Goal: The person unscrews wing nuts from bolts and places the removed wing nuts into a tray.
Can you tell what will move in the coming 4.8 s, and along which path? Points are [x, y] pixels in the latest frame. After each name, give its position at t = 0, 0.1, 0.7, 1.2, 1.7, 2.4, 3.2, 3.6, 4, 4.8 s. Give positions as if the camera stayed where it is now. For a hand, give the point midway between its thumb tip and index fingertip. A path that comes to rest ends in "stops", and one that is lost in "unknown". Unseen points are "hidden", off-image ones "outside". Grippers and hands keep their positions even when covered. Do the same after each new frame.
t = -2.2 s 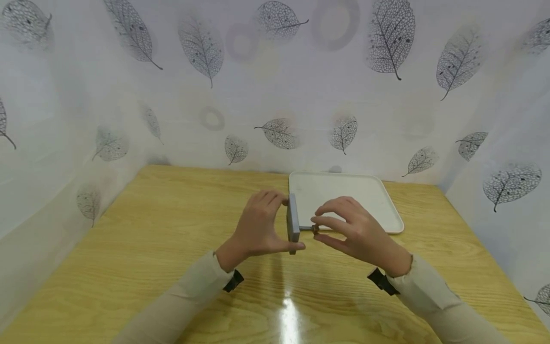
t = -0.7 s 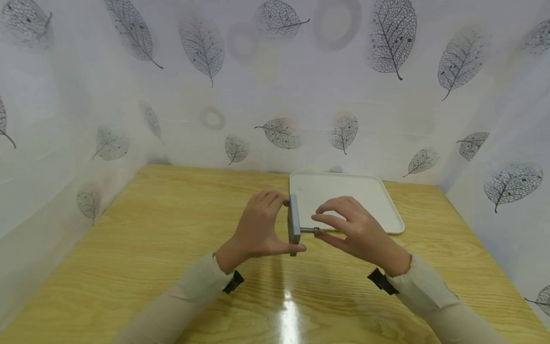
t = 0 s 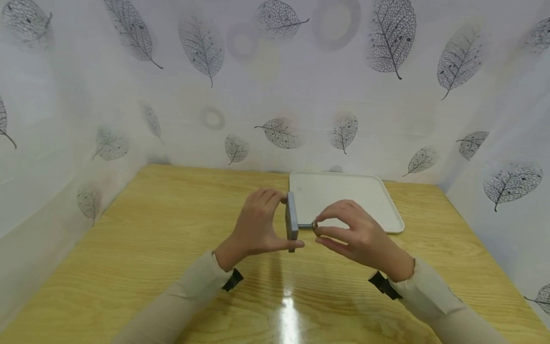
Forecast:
right hand: [316, 237] [315, 234] [315, 230] [316, 239] [315, 230] [315, 239] [319, 233] [320, 237] [316, 237] [315, 249]

